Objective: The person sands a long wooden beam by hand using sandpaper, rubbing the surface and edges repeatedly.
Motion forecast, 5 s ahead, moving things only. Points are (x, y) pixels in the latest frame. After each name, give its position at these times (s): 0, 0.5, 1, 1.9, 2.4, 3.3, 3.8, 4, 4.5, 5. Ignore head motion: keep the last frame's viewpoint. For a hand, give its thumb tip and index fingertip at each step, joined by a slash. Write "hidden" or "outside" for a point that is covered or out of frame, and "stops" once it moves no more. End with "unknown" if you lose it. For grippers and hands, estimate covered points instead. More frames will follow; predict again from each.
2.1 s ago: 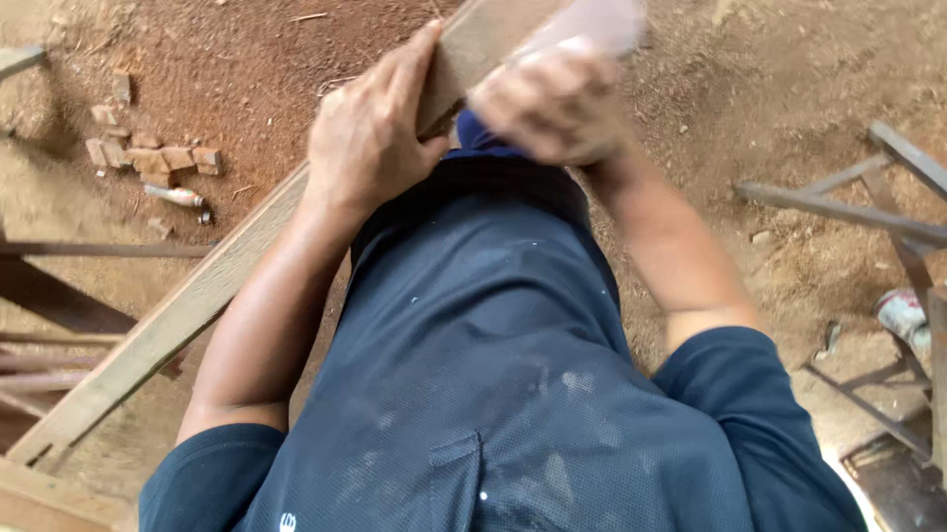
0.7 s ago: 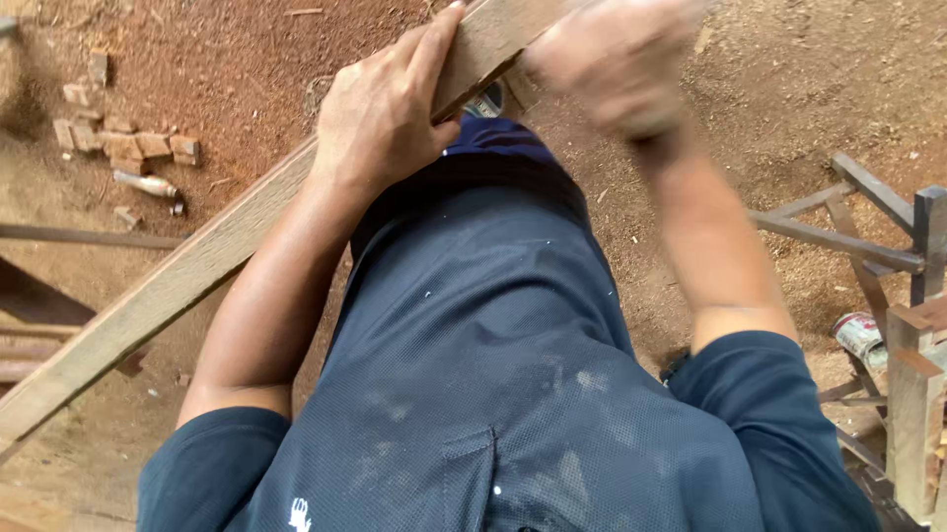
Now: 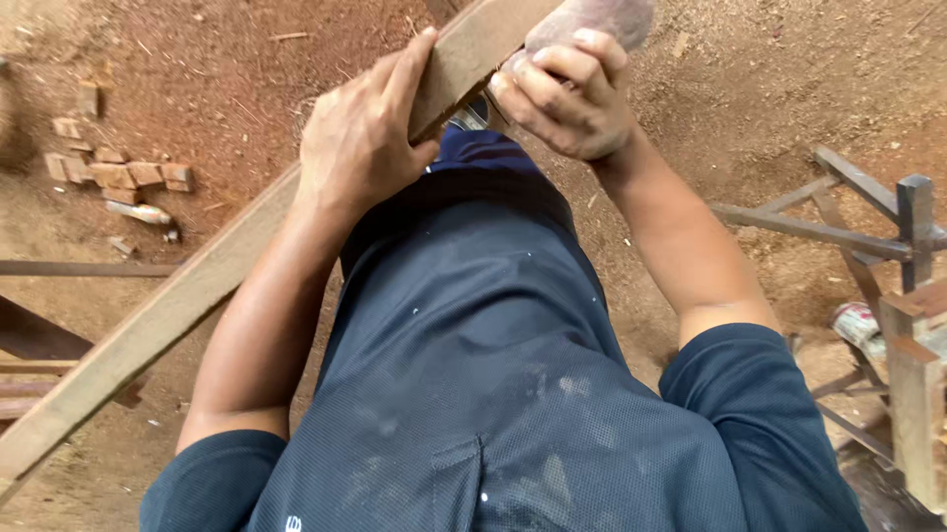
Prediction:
folded sheet of sandpaper: (595, 24) (586, 32) (587, 15) (588, 19) hidden hidden outside outside outside (516, 20)
left hand: (434, 145)/(422, 22) (433, 140)/(418, 20) (434, 139)/(417, 22) (349, 162)/(317, 115) (362, 120)/(339, 114) (336, 165)/(286, 173) (326, 171)/(281, 179) (328, 170)/(283, 175) (333, 169)/(282, 184) (325, 166)/(284, 174)
right hand: (511, 82)/(493, 77) (503, 81)/(483, 77) (515, 74)/(505, 60) (475, 71)/(465, 67) (503, 51)/(484, 53) (558, 1)/outside (503, 44)/(494, 37) outside outside (472, 69)/(463, 67)

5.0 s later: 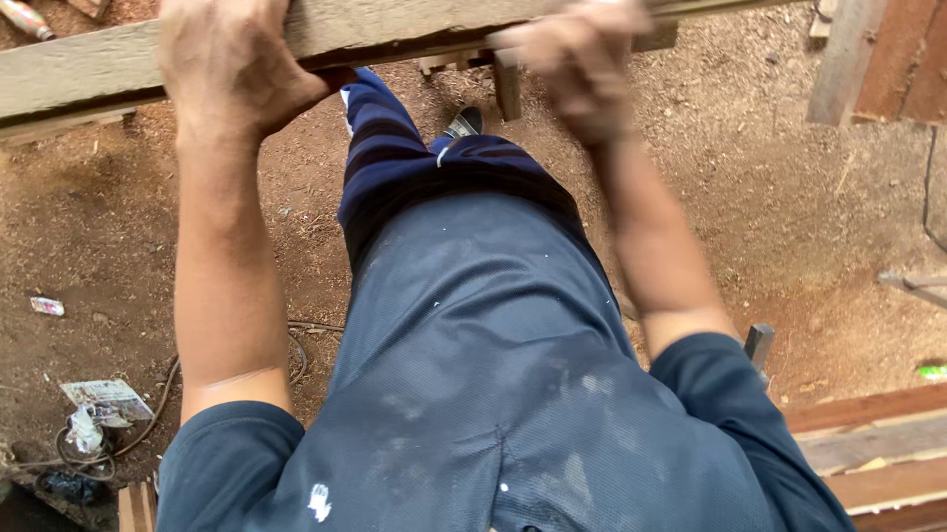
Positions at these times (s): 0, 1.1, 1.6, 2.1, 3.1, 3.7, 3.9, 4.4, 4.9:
folded sheet of sandpaper: (584, 21) (529, 1) outside outside (572, 7) (625, 25) (687, 7) (713, 18) (551, 47)
left hand: (325, 51)/(279, 28) (328, 44)/(283, 20) (304, 49)/(281, 27) (304, 46)/(280, 22) (310, 43)/(274, 21) (292, 45)/(284, 30) (302, 40)/(285, 24) (314, 51)/(283, 17) (329, 47)/(296, 21)
right hand: (525, 40)/(519, 33) (481, 60)/(471, 52) (515, 26)/(515, 38) (614, 3)/(615, 8) (478, 44)/(482, 44) (542, 34)/(544, 36) (565, 19)/(565, 22) (590, 14)/(585, 12) (465, 71)/(464, 50)

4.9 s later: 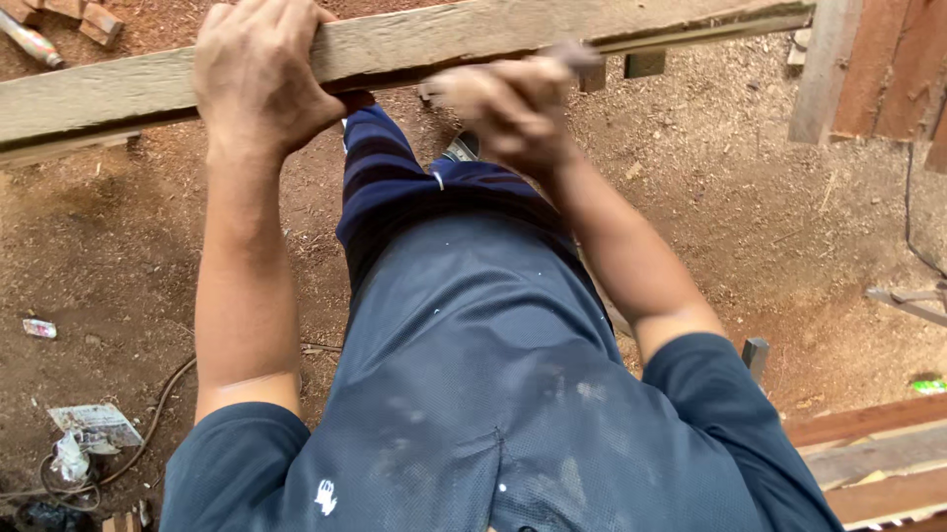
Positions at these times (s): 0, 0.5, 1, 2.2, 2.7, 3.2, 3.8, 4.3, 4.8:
folded sheet of sandpaper: (550, 62) (574, 68) (554, 86) (472, 96) (602, 97) (681, 93) (645, 104) (698, 72) (604, 80)
left hand: (339, 62)/(309, 38) (372, 81)/(344, 31) (228, 101)/(223, 70) (256, 80)/(259, 79) (252, 85)/(262, 81) (247, 82)/(262, 82) (279, 83)/(264, 82) (259, 76)/(266, 80) (270, 71)/(272, 71)
right hand: (469, 84)/(469, 65) (484, 82)/(481, 73) (454, 97)/(467, 98) (375, 115)/(373, 107) (529, 80)/(526, 79) (589, 64)/(591, 60) (546, 71)/(550, 69) (619, 53)/(619, 53) (556, 102)/(550, 92)

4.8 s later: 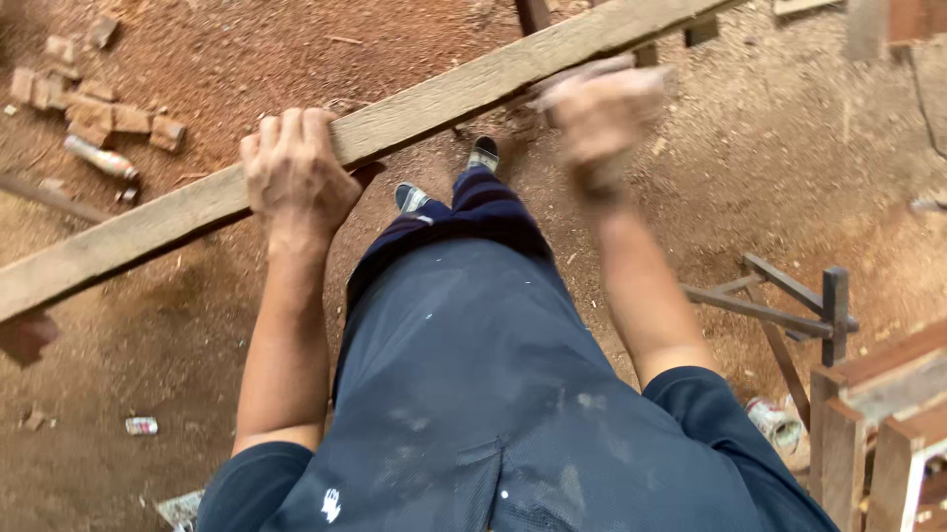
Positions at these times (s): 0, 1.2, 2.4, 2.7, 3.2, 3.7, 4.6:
folded sheet of sandpaper: (610, 74) (362, 148) (406, 158) (393, 176) (400, 159) (374, 175) (241, 249)
left hand: (321, 131)/(322, 130) (415, 147)/(408, 133) (434, 140)/(432, 131) (418, 149)/(421, 138) (420, 137)/(435, 132) (395, 149)/(404, 141) (267, 214)/(275, 202)
right hand: (569, 103)/(561, 96) (427, 125)/(429, 108) (422, 76)/(414, 66) (423, 71)/(415, 48) (441, 90)/(411, 50) (452, 85)/(433, 48) (457, 72)/(440, 38)

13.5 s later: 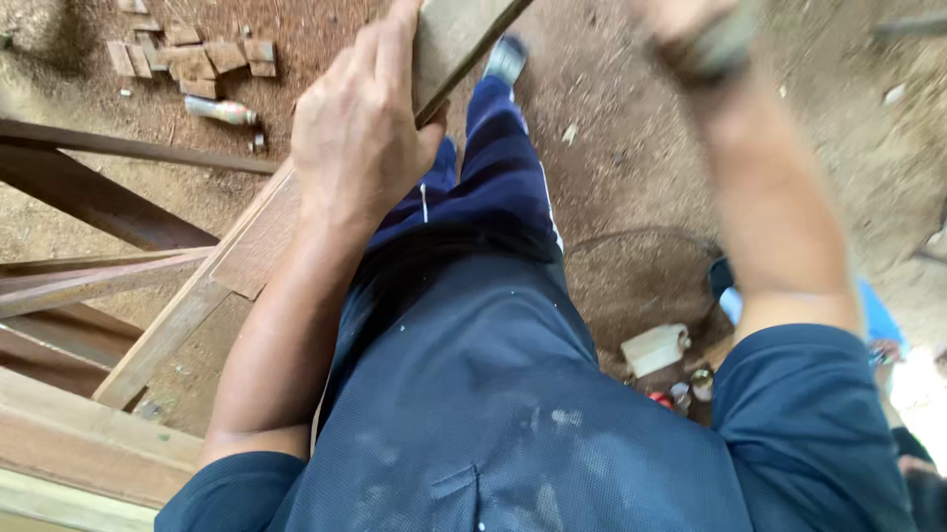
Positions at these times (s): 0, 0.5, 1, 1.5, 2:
left hand: (429, 108)/(404, 9) (412, 97)/(383, 49) (402, 88)/(383, 62) (416, 89)/(386, 67) (392, 83)/(384, 61)

